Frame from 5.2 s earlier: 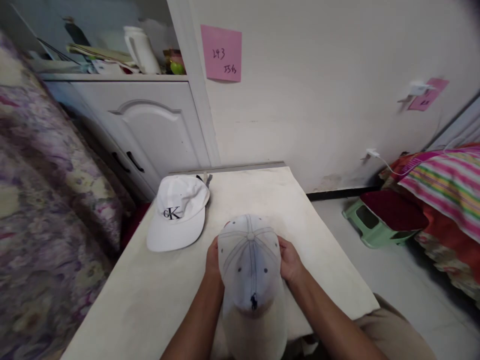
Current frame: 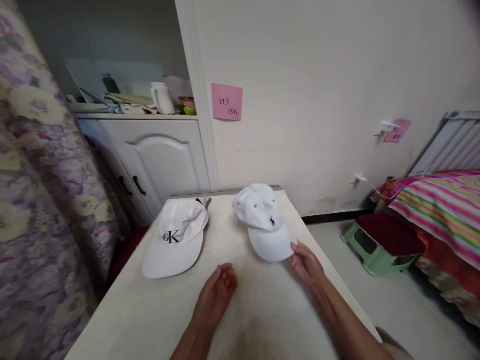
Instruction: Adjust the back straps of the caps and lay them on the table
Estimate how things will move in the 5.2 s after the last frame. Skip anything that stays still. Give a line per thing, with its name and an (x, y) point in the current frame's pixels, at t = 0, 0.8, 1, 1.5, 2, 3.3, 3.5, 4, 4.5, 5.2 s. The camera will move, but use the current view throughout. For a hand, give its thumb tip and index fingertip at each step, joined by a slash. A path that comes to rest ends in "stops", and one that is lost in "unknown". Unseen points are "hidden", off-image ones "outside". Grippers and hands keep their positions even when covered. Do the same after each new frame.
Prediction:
light blue polo cap: (263, 220) (280, 208) stops
white CK cap: (177, 236) (177, 236) (177, 236) (177, 236) (177, 236) (177, 236) (177, 236) (176, 230) (187, 210) (276, 264)
left hand: (224, 269)/(228, 266) (226, 269)/(229, 267) (226, 269)/(229, 266) (227, 269)/(228, 267) (226, 270)/(228, 270) (176, 286)/(168, 284) (175, 286)/(168, 284) (162, 270)/(159, 273) (183, 248)/(176, 236) (256, 310)/(252, 295)
right hand: (291, 243)/(288, 231) (303, 222)/(301, 222) (303, 222)/(302, 222) (296, 230)/(303, 226) (292, 248)/(298, 241) (280, 261)/(280, 259) (280, 261)/(279, 259) (279, 261)/(278, 260) (278, 260)/(277, 259) (309, 244)/(300, 235)

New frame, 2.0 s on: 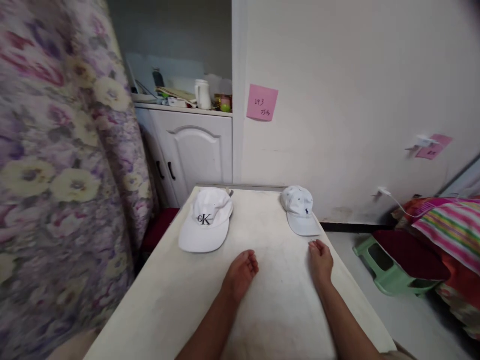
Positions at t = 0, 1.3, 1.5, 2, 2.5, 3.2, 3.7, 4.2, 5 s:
white CK cap: (207, 218) (207, 218) (207, 218) (207, 212) (218, 196) (294, 256) (291, 294) (274, 295) (286, 301)
left hand: (250, 253)/(252, 253) (208, 258)/(201, 256) (208, 258)/(201, 255) (199, 242)/(196, 245) (218, 227)/(213, 216) (278, 290)/(274, 278) (269, 263)/(264, 255) (247, 267)/(244, 262) (289, 306)/(292, 298)
right hand: (310, 246)/(315, 240) (297, 255)/(296, 253) (297, 255)/(296, 253) (297, 255)/(295, 254) (297, 253)/(295, 253) (330, 242)/(322, 233) (330, 273)/(323, 276) (308, 285)/(303, 284) (323, 337)/(324, 340)

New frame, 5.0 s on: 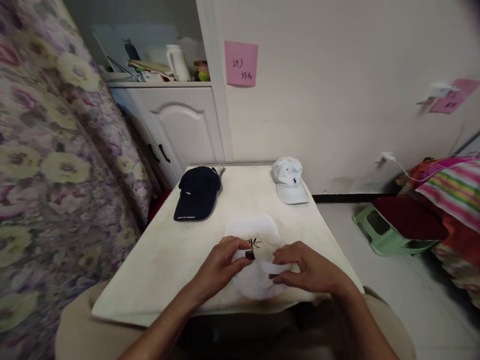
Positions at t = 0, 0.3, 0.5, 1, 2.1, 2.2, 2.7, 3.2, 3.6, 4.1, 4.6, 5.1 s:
left hand: (250, 260)/(254, 253) (249, 253)/(253, 246) (246, 252)/(249, 250) (237, 257)/(238, 258) (232, 253)/(233, 258) (232, 253)/(233, 258) (234, 255)/(234, 260) (235, 254)/(232, 260) stops
right hand: (274, 281)/(275, 284) (284, 236)/(279, 245) (277, 236)/(270, 244) (254, 236)/(257, 253) (251, 249)/(253, 259) (251, 250)/(253, 259) (250, 255)/(247, 262) (246, 250)/(245, 257) (245, 254)/(247, 260) (243, 253)/(247, 260) (242, 254)/(246, 260) (248, 252)/(249, 255)

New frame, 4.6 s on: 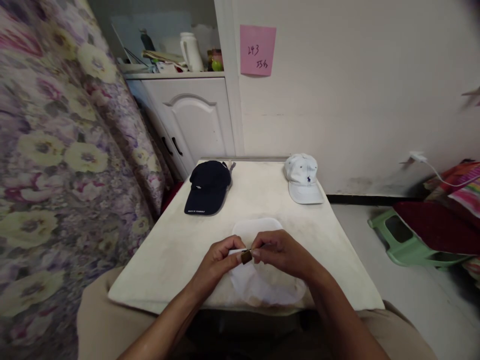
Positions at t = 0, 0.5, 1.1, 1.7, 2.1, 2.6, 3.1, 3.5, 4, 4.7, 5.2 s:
left hand: (247, 253)/(242, 259) (248, 255)/(243, 262) (249, 258)/(244, 262) (253, 264)/(244, 268) (253, 264)/(242, 269) (256, 271)/(241, 273) (251, 270)/(239, 272) (251, 270)/(239, 273) (254, 268)/(241, 274) (256, 266)/(244, 275) (252, 261)/(240, 277)
right hand: (252, 256)/(256, 263) (258, 253)/(260, 258) (260, 255)/(261, 261) (261, 263)/(264, 271) (266, 264)/(268, 270) (262, 266)/(264, 273) (272, 253)/(272, 272) (265, 274)/(265, 274) (262, 272)/(267, 277) (253, 275)/(261, 278) (252, 277)/(260, 277)

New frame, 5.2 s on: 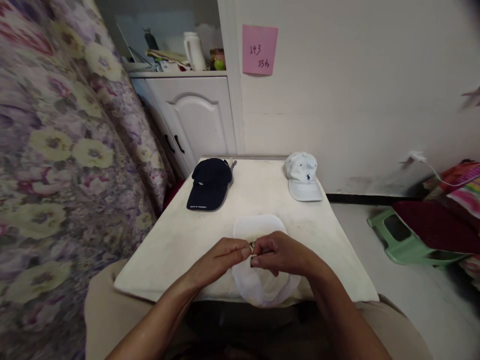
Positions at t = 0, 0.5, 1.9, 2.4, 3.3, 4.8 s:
white CK cap: (263, 265) (262, 263) (273, 263) (271, 262) (276, 289) (260, 246)
left hand: (252, 251)/(240, 266) (252, 260)/(245, 264) (265, 258)/(262, 247) (260, 253)/(257, 250) (252, 268)/(248, 265) (230, 210)/(239, 205)
right hand: (251, 266)/(259, 267) (268, 259)/(267, 263) (271, 256)/(269, 248) (269, 249)/(267, 247) (306, 251)/(300, 241) (287, 209)/(284, 198)

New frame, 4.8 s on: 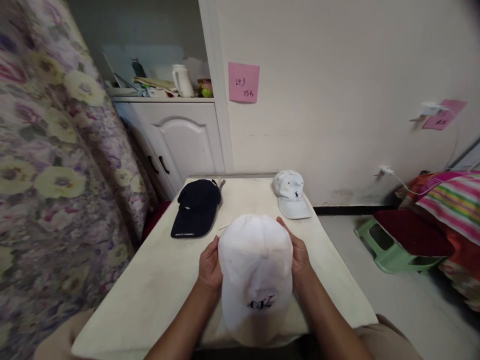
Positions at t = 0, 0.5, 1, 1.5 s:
left hand: (222, 238)/(231, 232) (221, 238)/(227, 235) (233, 246)/(245, 242) (233, 253)/(242, 250)
right hand: (281, 232)/(277, 219) (280, 240)/(275, 227) (282, 236)/(281, 231) (283, 247)/(282, 236)

